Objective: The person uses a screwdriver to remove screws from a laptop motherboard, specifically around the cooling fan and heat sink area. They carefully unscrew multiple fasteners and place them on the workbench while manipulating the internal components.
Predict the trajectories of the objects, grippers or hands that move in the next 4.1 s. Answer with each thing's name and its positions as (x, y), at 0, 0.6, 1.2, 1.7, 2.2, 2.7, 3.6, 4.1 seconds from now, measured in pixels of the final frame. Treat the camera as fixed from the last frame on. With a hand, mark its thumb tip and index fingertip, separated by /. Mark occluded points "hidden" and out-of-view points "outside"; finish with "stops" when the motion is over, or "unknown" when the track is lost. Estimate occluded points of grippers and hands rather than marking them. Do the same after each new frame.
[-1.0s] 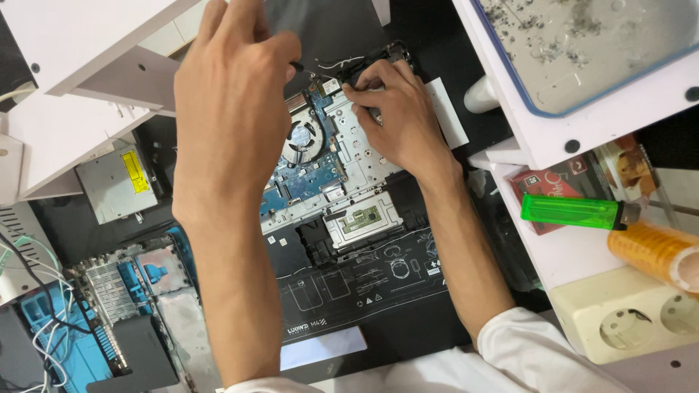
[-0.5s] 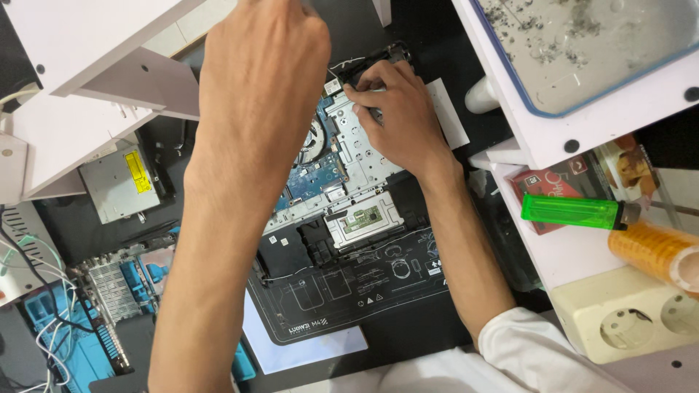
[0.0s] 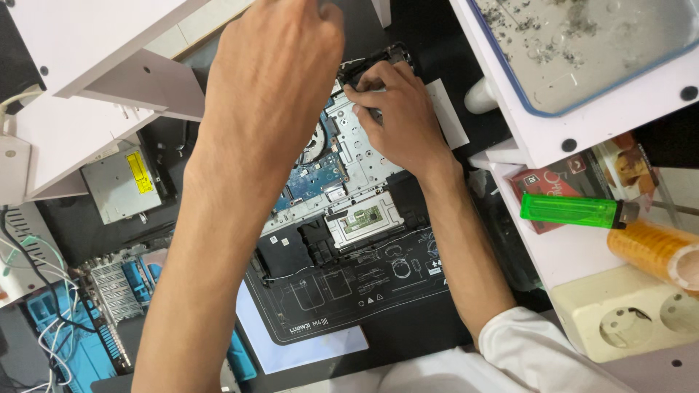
black-handled precision screwdriver: hidden hidden (288, 58) (241, 82) (209, 138) (218, 130) (247, 121) (267, 116)
left hand: (305, 45)/(303, 38) (296, 60)/(303, 39) (278, 52)/(259, 50) (227, 95)/(214, 98) (193, 143)/(185, 151) (198, 145)/(192, 143) (238, 123)/(232, 122) (259, 122)/(252, 115)
right hand: (357, 107)/(345, 92) (358, 107)/(346, 93) (358, 108)/(347, 94) (348, 105)/(337, 88) (357, 124)/(338, 100) (363, 122)/(347, 113) (347, 122)/(357, 113) (346, 126)/(351, 115)

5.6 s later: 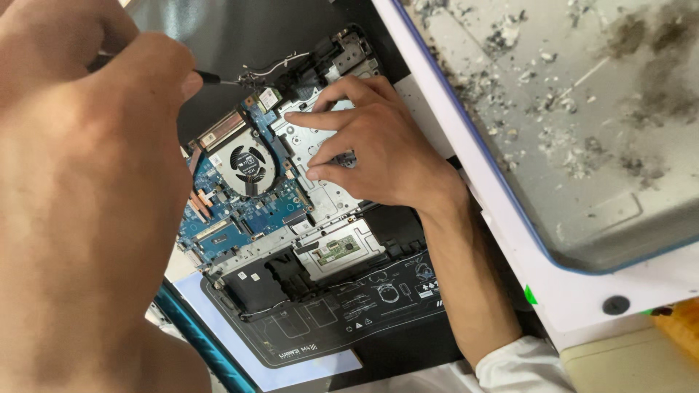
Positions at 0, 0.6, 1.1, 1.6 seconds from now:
black-handled precision screwdriver: (204, 77) (200, 80) (204, 80) (220, 79)
left hand: (143, 135)/(163, 106) (161, 127)/(166, 107) (179, 111)/(168, 96) (190, 93)/(165, 84)
right hand: (300, 178)/(309, 172) (284, 181)/(300, 171) (286, 181)/(299, 171) (297, 179)/(307, 173)

